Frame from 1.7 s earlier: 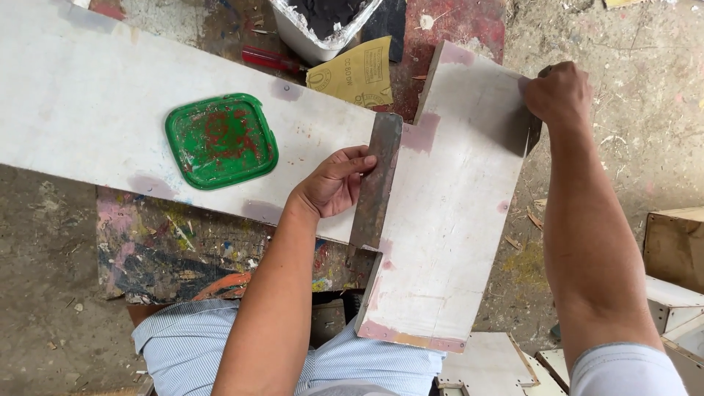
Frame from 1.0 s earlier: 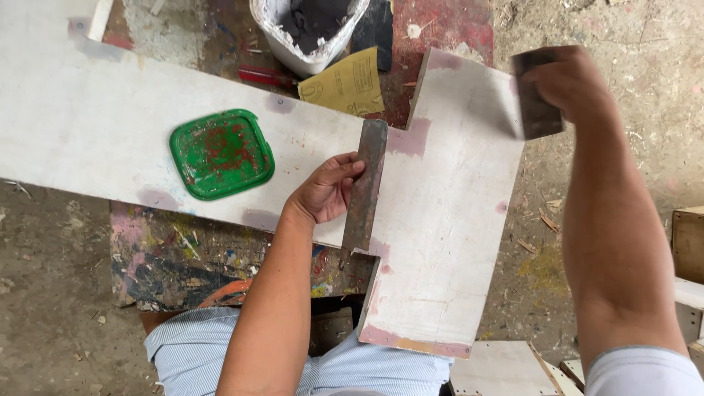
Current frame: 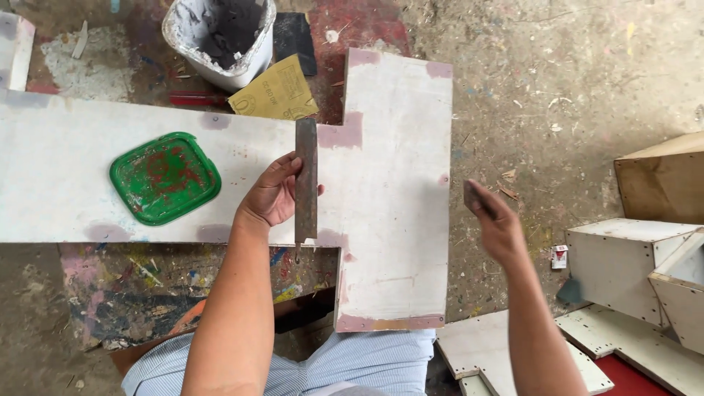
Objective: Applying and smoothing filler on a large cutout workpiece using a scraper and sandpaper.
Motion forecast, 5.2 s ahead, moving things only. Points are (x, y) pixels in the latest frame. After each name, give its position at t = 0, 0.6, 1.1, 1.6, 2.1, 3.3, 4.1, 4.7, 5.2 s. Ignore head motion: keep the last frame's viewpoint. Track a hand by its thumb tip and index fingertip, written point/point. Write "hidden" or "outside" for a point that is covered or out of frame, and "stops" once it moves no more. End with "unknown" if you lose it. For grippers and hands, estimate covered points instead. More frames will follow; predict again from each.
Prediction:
long narrow metal blade with hook: (306, 181) (309, 180) (311, 180) (311, 178) (307, 181) (309, 176) (255, 288) (282, 334) (292, 352)
wide rectangular metal scraper: (479, 200) (465, 189) (477, 194) (463, 179) (458, 197) (509, 274) (459, 315) (488, 280) (343, 347)
left hand: (301, 160)/(305, 154) (303, 160)/(308, 155) (303, 160)/(309, 154) (304, 159)/(307, 155) (302, 160)/(305, 155) (299, 162)/(312, 159) (228, 279)/(235, 263) (244, 322)/(256, 312) (261, 342)/(272, 339)
right hand: (477, 207)/(473, 183) (460, 208)/(443, 184) (488, 217)/(467, 192) (475, 200)/(452, 180) (477, 206)/(445, 195) (513, 283)/(501, 256) (481, 305)/(465, 293) (527, 292)/(516, 289) (361, 327)/(331, 343)

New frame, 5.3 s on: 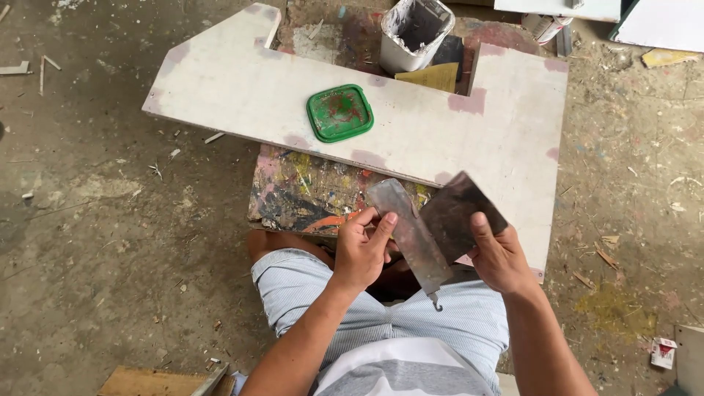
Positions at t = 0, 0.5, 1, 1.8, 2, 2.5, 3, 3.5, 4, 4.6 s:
long narrow metal blade with hook: (410, 235) (410, 231) (408, 204) (405, 175) (416, 151) stops
wide rectangular metal scraper: (462, 216) (468, 268) (455, 252) (525, 219) (482, 204) (473, 201) (475, 209) (471, 184) (486, 252) (481, 227)
left hand: (392, 218)/(397, 225) (386, 212)/(394, 222) (388, 201)/(393, 207) (395, 152)/(403, 167) (415, 126)/(426, 139) (415, 128)/(423, 139) (415, 128)/(423, 138) (413, 126)/(422, 134) (409, 130)/(426, 132) (410, 128)/(417, 139)
right hand: (468, 204)/(444, 228) (466, 244)/(451, 278) (470, 220)/(454, 219) (521, 211)/(508, 193) (488, 211)/(474, 200) (476, 206)/(465, 197) (481, 212)/(465, 208) (475, 188)/(459, 183) (486, 259)/(471, 246) (484, 255)/(453, 245)

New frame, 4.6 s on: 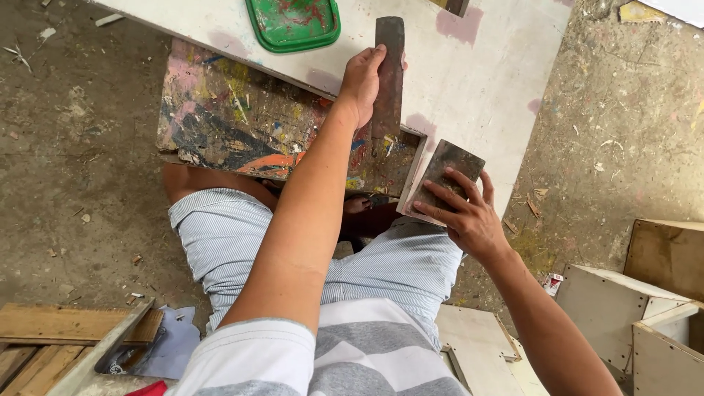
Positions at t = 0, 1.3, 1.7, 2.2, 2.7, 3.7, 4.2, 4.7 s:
long narrow metal blade with hook: (388, 77) (389, 84) (389, 81) (388, 77) (387, 75) (389, 84) (397, 71) (471, 189)
wide rectangular metal scraper: (447, 181) (463, 186) (484, 204) (430, 200) (458, 211) (452, 189) (495, 220) (518, 215)
left hand: (383, 46)/(390, 62) (385, 47)/(395, 59) (383, 44)/(399, 58) (384, 45)/(392, 59) (382, 44)/(395, 55) (385, 47)/(397, 48) (394, 41)/(403, 45) (478, 164)/(468, 173)
right hand: (443, 211)/(415, 200) (456, 228)/(428, 204) (466, 236)/(445, 215) (429, 235)/(395, 214) (457, 244)/(424, 221) (448, 232)/(417, 209) (484, 243)/(461, 219) (542, 215)/(549, 181)

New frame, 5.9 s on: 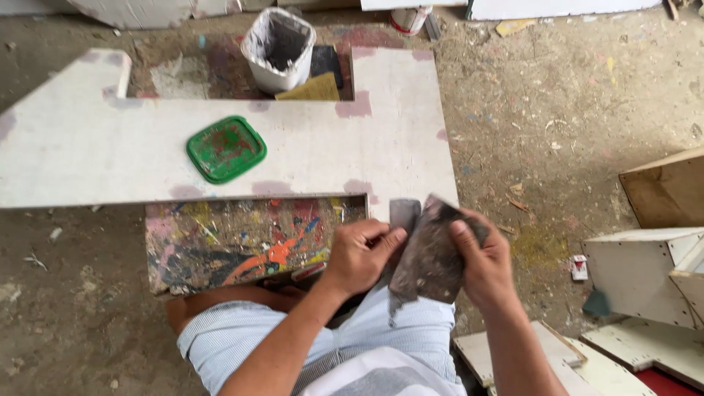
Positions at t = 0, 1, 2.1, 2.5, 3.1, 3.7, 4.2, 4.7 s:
long narrow metal blade with hook: (401, 244) (352, 152) stops
wide rectangular metal scraper: (436, 253) (408, 262) (376, 267) (387, 249) (427, 267) (399, 260) (331, 283) (496, 260)
left hand: (404, 235)/(396, 245) (340, 139)/(341, 146) stops
right hand: (453, 221)/(449, 211) (405, 268)/(405, 252) (377, 275)/(377, 259) (396, 263)/(376, 236) (429, 289)/(403, 264) (399, 268)/(399, 250) (348, 304)/(329, 276) (508, 277)/(495, 256)

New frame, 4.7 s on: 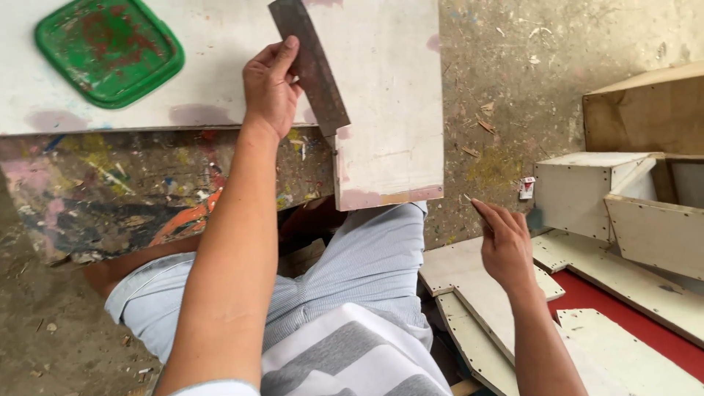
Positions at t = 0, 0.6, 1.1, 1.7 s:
wide rectangular metal scraper: (475, 205) (462, 206) (455, 204) (425, 205)
right hand: (485, 223)/(474, 200) (449, 223)/(438, 194) (460, 217)/(452, 190) (434, 218)/(425, 191)

